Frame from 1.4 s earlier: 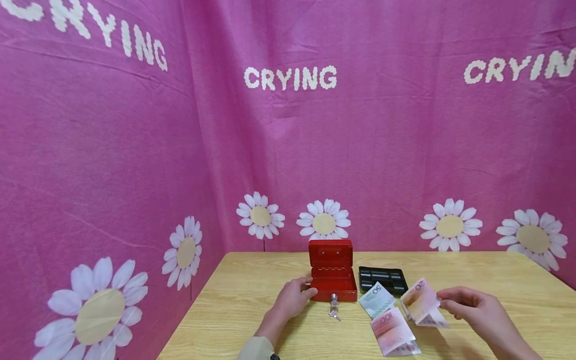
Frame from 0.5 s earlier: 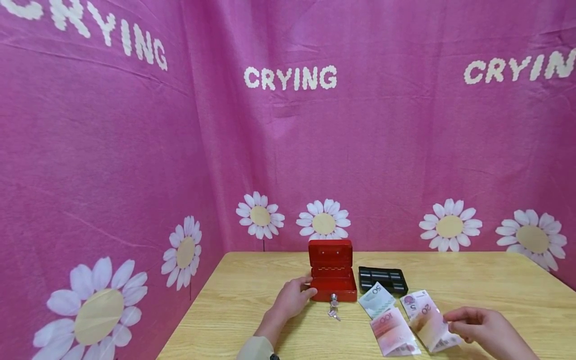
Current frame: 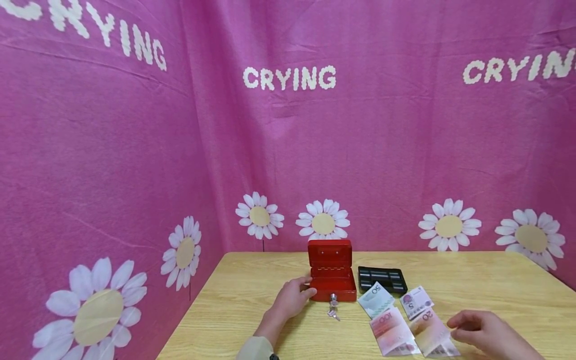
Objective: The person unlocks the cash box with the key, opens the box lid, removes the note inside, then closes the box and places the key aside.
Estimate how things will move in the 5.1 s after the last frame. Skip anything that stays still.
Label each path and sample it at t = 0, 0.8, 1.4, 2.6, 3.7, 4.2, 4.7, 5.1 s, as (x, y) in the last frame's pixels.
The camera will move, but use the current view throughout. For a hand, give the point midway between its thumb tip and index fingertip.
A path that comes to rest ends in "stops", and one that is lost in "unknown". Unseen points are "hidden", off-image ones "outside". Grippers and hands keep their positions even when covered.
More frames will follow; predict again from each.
black plastic coin tray: (382, 279) (382, 279) (382, 279) (382, 279) (381, 279) (382, 277) (384, 275) (383, 268)
right hand: (444, 322) (414, 281) (402, 269) (402, 272) (399, 276) (398, 276) (400, 272) (401, 266)

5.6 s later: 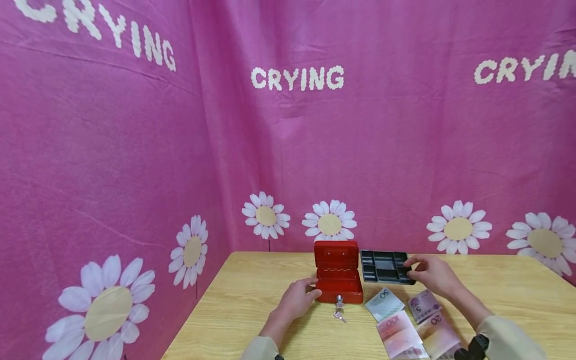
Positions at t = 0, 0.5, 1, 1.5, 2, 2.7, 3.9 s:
black plastic coin tray: (386, 267) (377, 270) (361, 272) (346, 273) (339, 276) (338, 280) (339, 283)
left hand: (321, 280) (321, 281) (321, 281) (322, 281) (321, 282) (321, 284) (319, 254)
right hand: (405, 266) (395, 269) (380, 270) (366, 271) (360, 273) (357, 276) (361, 253)

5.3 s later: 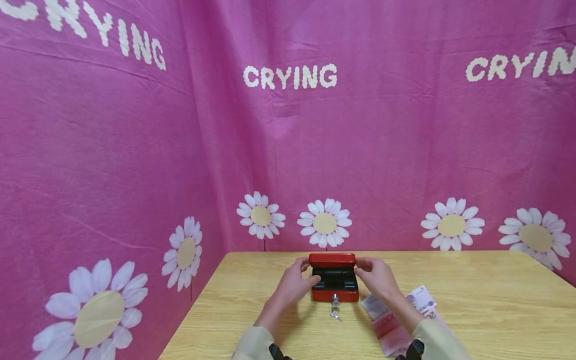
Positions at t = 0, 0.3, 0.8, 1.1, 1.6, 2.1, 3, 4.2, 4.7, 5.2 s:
left hand: (317, 262) (316, 267) (318, 276) (318, 279) (319, 282) (317, 281) (317, 282) (319, 279) stops
right hand: (356, 261) (356, 268) (357, 279) (357, 284) (357, 286) (357, 285) (340, 298) (336, 297) stops

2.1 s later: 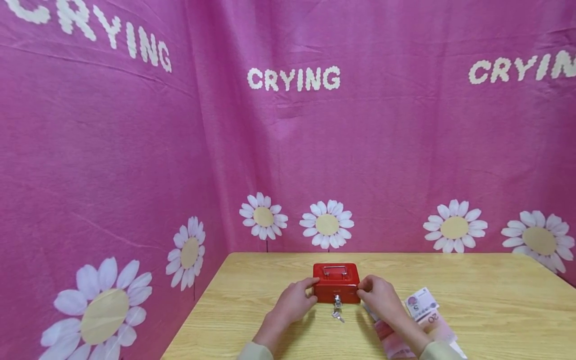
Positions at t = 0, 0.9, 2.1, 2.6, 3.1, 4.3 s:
small silver keys on a ring: (337, 310) (337, 309) (336, 310) (336, 311) (336, 311) (334, 327)
right hand: (360, 286) (342, 299) (338, 298) (337, 298) (336, 297) (339, 317)

